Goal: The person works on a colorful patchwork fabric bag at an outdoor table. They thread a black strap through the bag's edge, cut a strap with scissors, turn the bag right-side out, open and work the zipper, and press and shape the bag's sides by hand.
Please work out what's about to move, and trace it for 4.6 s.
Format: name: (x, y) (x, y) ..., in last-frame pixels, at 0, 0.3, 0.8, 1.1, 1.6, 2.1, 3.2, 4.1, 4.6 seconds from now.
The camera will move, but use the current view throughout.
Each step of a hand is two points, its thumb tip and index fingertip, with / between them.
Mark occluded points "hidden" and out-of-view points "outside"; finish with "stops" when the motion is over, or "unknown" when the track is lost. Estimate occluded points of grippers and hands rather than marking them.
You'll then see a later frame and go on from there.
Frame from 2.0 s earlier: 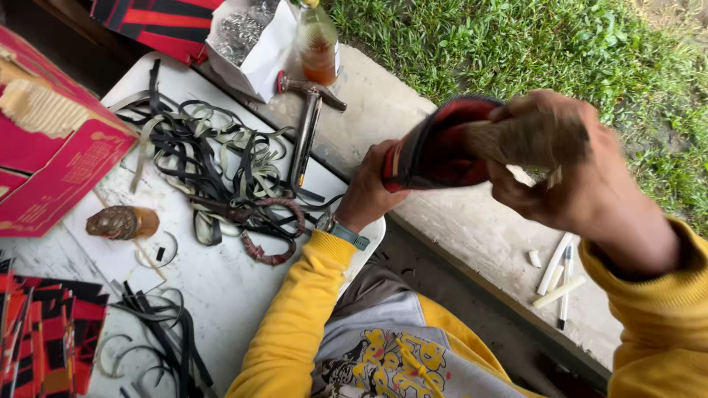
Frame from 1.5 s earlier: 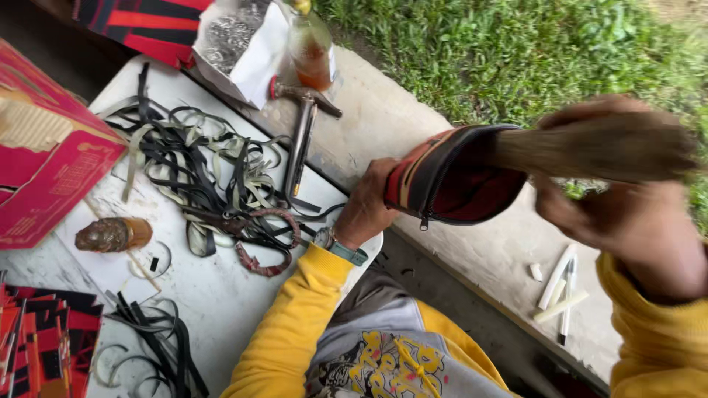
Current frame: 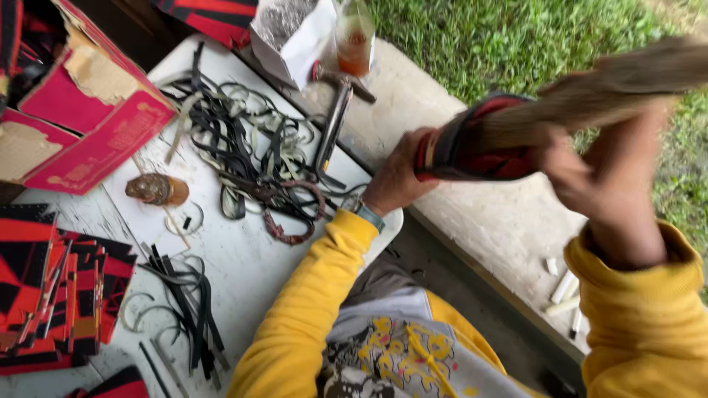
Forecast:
wooden stick: (586, 97) (550, 92) (577, 68) (535, 73) (605, 105) (467, 112) (376, 130) (370, 199) (370, 199)
patchwork zipper bag with green stripe: (473, 142) (465, 135) (468, 137) (466, 135) (465, 131) (348, 223) (336, 317) (328, 248) (272, 277)
left hand: (442, 174)/(434, 129) (438, 173)/(431, 128) (438, 172)/(430, 129) (436, 169)/(429, 126) (425, 160)/(417, 136) (314, 243)/(279, 233) (292, 331)/(248, 333) (294, 291)/(250, 282) (275, 315)/(259, 260)
right hand: (523, 136)/(569, 78) (516, 133)/(551, 78) (520, 118)/(550, 53) (513, 119)/(531, 63) (555, 122)/(593, 71) (452, 147)/(445, 138) (362, 168)/(364, 129) (358, 234)/(340, 186) (335, 286)/(321, 248)

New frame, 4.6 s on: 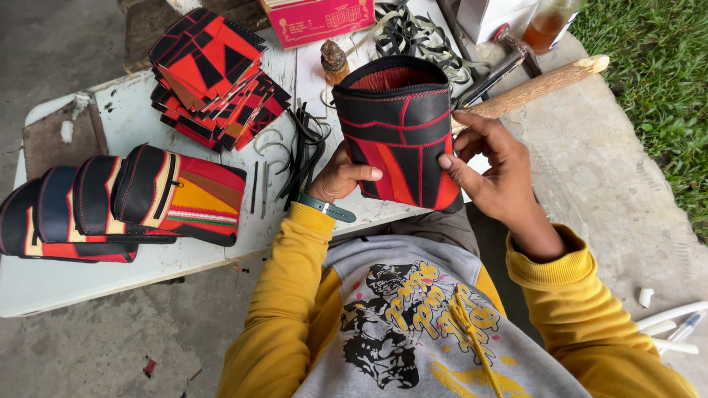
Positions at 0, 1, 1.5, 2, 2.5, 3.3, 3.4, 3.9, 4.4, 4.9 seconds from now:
patchwork zipper bag with green stripe: (398, 135) (401, 110) (425, 126) (417, 118) (422, 129) (379, 102) (348, 102) (170, 173) (187, 172) (159, 181)
left hand: (376, 174)/(388, 131) (370, 129)/(370, 117) (373, 131)/(394, 129) (379, 135)/(391, 128) (385, 137)/(404, 138) (367, 154)/(331, 121) (364, 161)/(317, 125) (209, 183)/(180, 168) (210, 192)/(185, 181) (181, 193)/(153, 182)
right hand: (444, 161)/(456, 119) (482, 156)/(470, 112) (450, 152)/(473, 89) (447, 133)/(476, 98) (447, 140)/(464, 96) (404, 155)/(422, 100) (380, 149)/(396, 96) (297, 190)/(277, 161) (277, 214)/(263, 194) (257, 220)/(234, 176)

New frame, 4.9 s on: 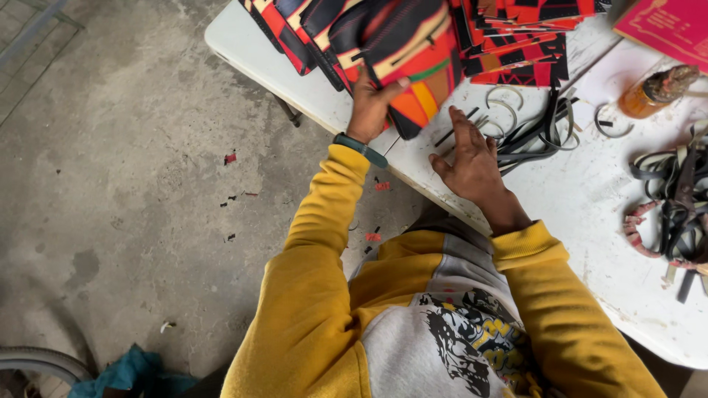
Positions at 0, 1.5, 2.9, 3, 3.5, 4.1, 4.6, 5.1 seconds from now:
patchwork zipper bag with green stripe: (412, 61) (430, 71) stops
red and black patchwork bag: hidden hidden outside outside outside (617, 295) (601, 317) (604, 332)
left hand: (408, 83)/(397, 53) (399, 92)/(367, 75) (604, 113)/(605, 96) (594, 114)/(593, 100) (668, 38)/outside (576, 239)/(575, 234) (622, 294)/(678, 252) (650, 327)/(652, 326)
right hand: (432, 160)/(455, 109) (468, 142)/(497, 92) outside outside outside outside (653, 344)/(679, 308) (645, 342)/(659, 330)

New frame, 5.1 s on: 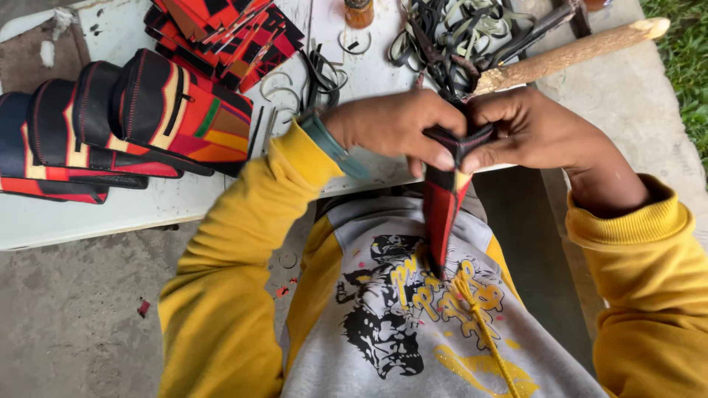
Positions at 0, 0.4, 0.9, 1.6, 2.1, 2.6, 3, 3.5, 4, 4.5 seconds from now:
red and black patchwork bag: (446, 188) (458, 196) (460, 193) (456, 199) (463, 209) (462, 207) (457, 204) (388, 122) (548, 159) (477, 148)
left hand: (449, 164)/(456, 160) (459, 167)/(458, 168) (467, 157)/(457, 162) (466, 157)/(445, 145) (453, 200)/(461, 181) (457, 189)/(455, 169) (454, 178)/(451, 159) (346, 64)/(347, 77) (473, 217)/(485, 215) (442, 240)/(441, 228)
right hand: (475, 169)/(478, 152) (491, 174)/(481, 169) (485, 176)/(482, 166) (479, 185)/(466, 151) (494, 206)/(484, 195) (489, 196)/(478, 180) (471, 185)/(480, 162) (602, 181)/(624, 143) (569, 173)/(601, 95) (481, 148)/(498, 113)

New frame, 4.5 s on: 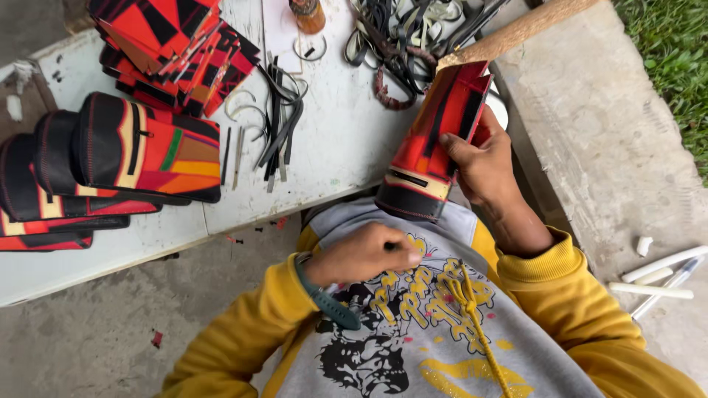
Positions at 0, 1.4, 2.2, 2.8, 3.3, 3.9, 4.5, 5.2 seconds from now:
red and black patchwork bag: (439, 138) (395, 165) (393, 162) (383, 167) (381, 179) (381, 183) (382, 187) (386, 194)
left hand: (418, 236)/(417, 223) (396, 186)/(379, 132) (390, 167)/(372, 125) (382, 152)/(386, 128) (385, 154)/(372, 90) (386, 144)/(381, 92) (382, 124)/(391, 98) (394, 132)/(402, 105)
right hand: (442, 138)/(454, 99) (410, 180)/(400, 162) (407, 159)/(402, 143) (407, 139)/(400, 125) (399, 149)/(404, 147) (402, 142)/(396, 100) (407, 128)/(403, 118) (410, 130)/(420, 129)

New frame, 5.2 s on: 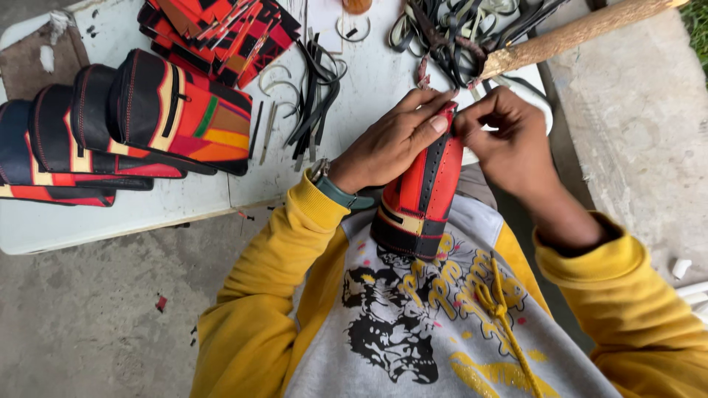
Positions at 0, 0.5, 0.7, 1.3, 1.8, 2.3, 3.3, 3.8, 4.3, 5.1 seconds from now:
red and black patchwork bag: (421, 186) (422, 187) (419, 186) (427, 178) (465, 83) (500, 189) (483, 190) (486, 191) (486, 191) (465, 200)
left hand: (441, 123)/(451, 96) (434, 126)/(445, 95) (425, 121)/(432, 93) (429, 153)/(425, 112) (365, 95)/(392, 94) (518, 108)/(517, 94) (506, 149)/(497, 153) (506, 158)/(477, 152) (500, 160)/(482, 149) (467, 169)/(458, 156)
right hand: (456, 123)/(467, 123) (447, 127)/(458, 126) (444, 131)/(446, 119) (437, 138)/(448, 113) (527, 191)/(541, 178) (543, 148)/(525, 73) (517, 156)/(518, 164) (513, 167)/(524, 174) (511, 168)/(516, 171) (466, 181)/(470, 134)

